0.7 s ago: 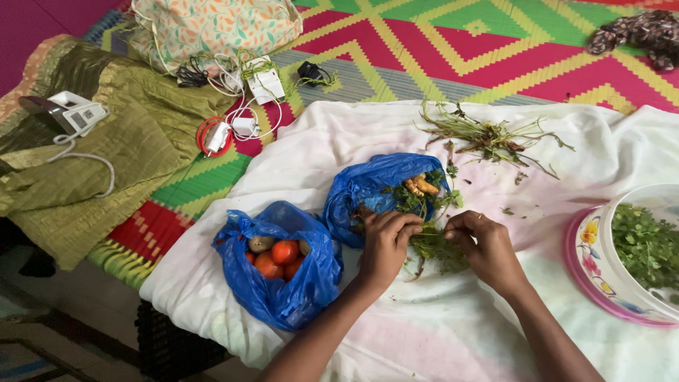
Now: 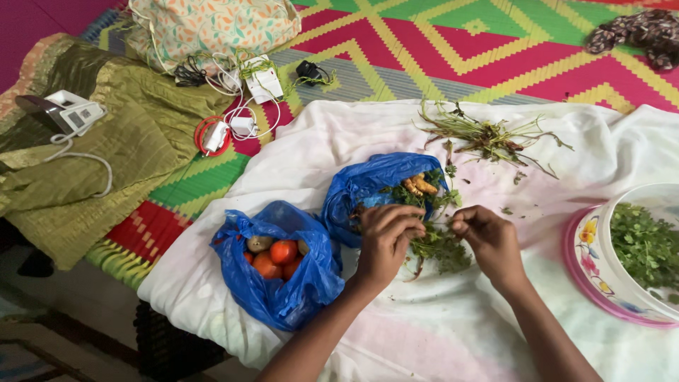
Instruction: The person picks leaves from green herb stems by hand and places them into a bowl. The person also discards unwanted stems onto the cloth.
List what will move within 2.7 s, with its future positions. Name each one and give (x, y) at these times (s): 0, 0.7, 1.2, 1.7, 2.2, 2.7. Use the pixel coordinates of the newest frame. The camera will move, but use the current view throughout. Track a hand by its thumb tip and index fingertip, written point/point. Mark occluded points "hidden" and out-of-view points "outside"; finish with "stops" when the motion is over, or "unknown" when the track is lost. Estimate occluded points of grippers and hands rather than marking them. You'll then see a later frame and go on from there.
left hand: (417, 229)/(419, 229) (415, 235)/(423, 233) (400, 226)/(413, 222) (413, 232)/(417, 232) (415, 240)/(425, 233) (409, 228)/(415, 223)
right hand: (455, 225)/(454, 223) (443, 237)/(441, 236) (446, 246)/(444, 244) (439, 239)/(436, 224) (439, 243)/(440, 234) (589, 225)/(586, 213)

